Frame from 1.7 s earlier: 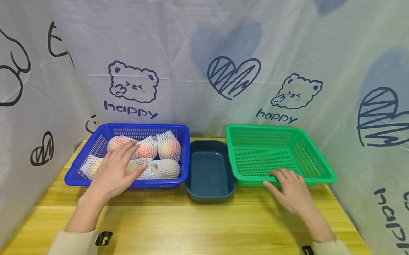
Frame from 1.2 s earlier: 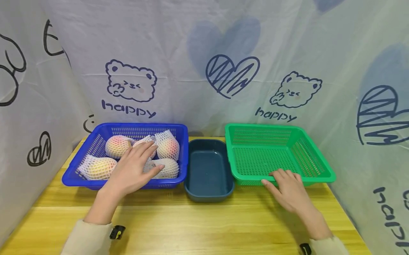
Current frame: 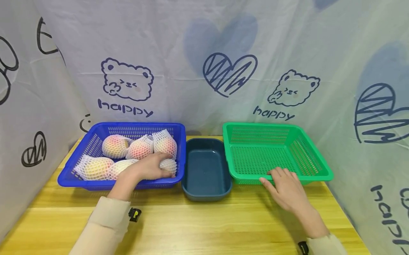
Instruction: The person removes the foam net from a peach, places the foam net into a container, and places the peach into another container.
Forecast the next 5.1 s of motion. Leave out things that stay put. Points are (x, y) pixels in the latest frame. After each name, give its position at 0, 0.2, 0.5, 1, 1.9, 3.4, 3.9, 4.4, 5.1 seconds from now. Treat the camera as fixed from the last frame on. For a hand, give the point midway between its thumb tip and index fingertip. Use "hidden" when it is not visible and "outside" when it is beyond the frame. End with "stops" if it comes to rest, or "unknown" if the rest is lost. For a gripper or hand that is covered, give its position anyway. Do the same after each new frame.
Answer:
yellow-red peach: (164, 168) (165, 168) (165, 168) (165, 166) (165, 159) (179, 175) (192, 193) (205, 216) (209, 226)
white foam net: (164, 168) (165, 168) (165, 168) (165, 166) (166, 160) (183, 176) (194, 195) (207, 218) (210, 228)
left hand: (174, 164) (174, 164) (174, 165) (174, 166) (172, 156) (188, 173) (199, 190) (210, 212) (213, 222)

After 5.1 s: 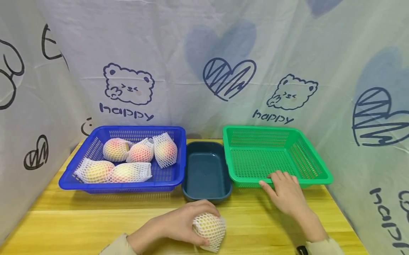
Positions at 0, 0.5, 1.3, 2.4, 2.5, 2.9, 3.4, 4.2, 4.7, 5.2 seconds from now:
yellow-red peach: (209, 229) (209, 230) (211, 235) stops
left hand: (213, 225) (213, 224) (216, 228) (187, 189) (180, 184) (163, 175) (161, 184) stops
right hand: (259, 178) (259, 178) (259, 178) (259, 178) (259, 178) (259, 178) (259, 178) (257, 174) (242, 178) (225, 193)

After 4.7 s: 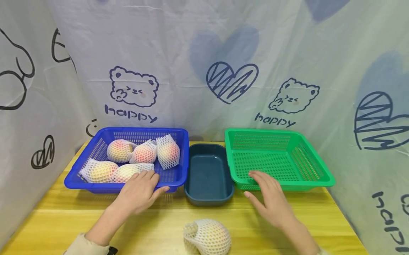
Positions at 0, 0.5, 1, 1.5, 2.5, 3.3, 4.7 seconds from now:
yellow-red peach: (213, 239) (213, 239) (213, 239) (212, 239) (202, 244) (202, 241) (214, 183)
white foam net: (209, 237) (209, 237) (209, 237) (205, 238) (196, 243) (195, 241) (209, 183)
right hand: (244, 180) (227, 194) (213, 210) (203, 221) (192, 236) (192, 233) (206, 175)

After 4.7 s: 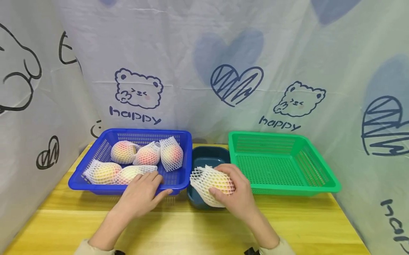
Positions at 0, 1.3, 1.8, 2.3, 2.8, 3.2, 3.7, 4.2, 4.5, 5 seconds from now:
yellow-red peach: (217, 186) (211, 167) (208, 169) (206, 165) (191, 154) (193, 155) (199, 159) (199, 159) (200, 160) (205, 161)
white foam net: (212, 186) (209, 166) (205, 168) (203, 164) (187, 154) (189, 155) (195, 159) (196, 160) (196, 161) (200, 162)
left hand: (167, 185) (205, 167) (204, 169) (198, 162) (183, 155) (186, 156) (191, 159) (192, 159) stops
right hand: (210, 178) (207, 158) (208, 156) (223, 153) (219, 157) (212, 160) (215, 157) (210, 158) stops

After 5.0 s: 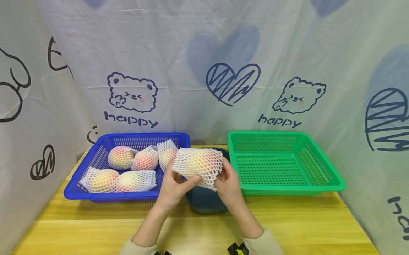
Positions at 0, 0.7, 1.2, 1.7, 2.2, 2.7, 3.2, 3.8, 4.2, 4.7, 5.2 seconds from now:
yellow-red peach: (203, 164) (205, 163) (207, 163) (214, 160) (241, 150) (277, 142) (289, 149) (288, 152) stops
white foam net: (198, 166) (197, 162) (192, 161) (186, 162) (189, 168) (196, 181) (207, 207) (210, 211) (218, 191) stops
left hand: (193, 163) (190, 160) (186, 161) (183, 161) (185, 165) (190, 177) (199, 197) (203, 202) (207, 184) (210, 177) (212, 177)
right hand: (209, 163) (211, 161) (212, 159) (219, 155) (245, 145) (276, 136) (284, 141) (283, 145) (284, 147) stops

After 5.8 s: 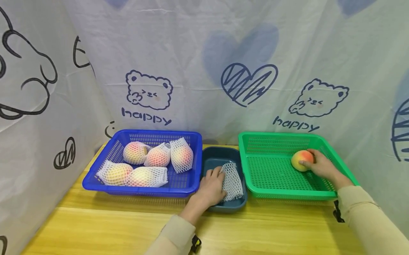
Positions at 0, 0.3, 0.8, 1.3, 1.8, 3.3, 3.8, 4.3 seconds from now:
left hand: (223, 179) (224, 180) (224, 179) (229, 172) (220, 171) (157, 160) (156, 166) (158, 172)
right hand: (298, 153) (298, 153) (298, 153) (299, 151) (295, 155) (283, 190) stops

